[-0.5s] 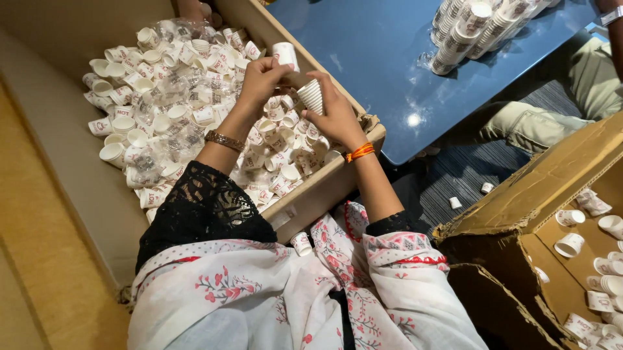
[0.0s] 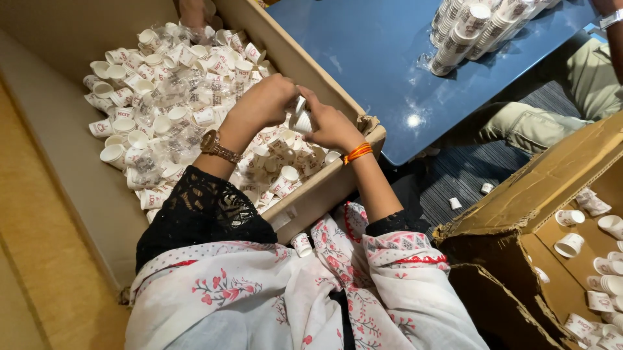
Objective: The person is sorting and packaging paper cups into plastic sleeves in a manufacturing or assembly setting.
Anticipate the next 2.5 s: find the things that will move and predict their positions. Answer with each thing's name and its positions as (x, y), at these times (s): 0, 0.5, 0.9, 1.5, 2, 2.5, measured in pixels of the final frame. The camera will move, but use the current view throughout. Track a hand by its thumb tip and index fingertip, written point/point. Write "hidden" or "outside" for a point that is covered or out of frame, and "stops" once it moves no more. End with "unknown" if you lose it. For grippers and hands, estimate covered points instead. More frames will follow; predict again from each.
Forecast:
stack of nested white paper cups: (302, 117) (312, 103) (326, 86) (412, 97) stops
left hand: (281, 107)/(284, 105) (299, 105)/(312, 85) (311, 77)/(297, 43) (319, 171)/(320, 147) (314, 163)/(316, 157) (300, 84)/(302, 84)
right hand: (304, 138)/(300, 86) (303, 117)/(316, 72) (317, 114)/(339, 71) (393, 111)/(417, 101) (411, 106)/(427, 94) (301, 124)/(306, 86)

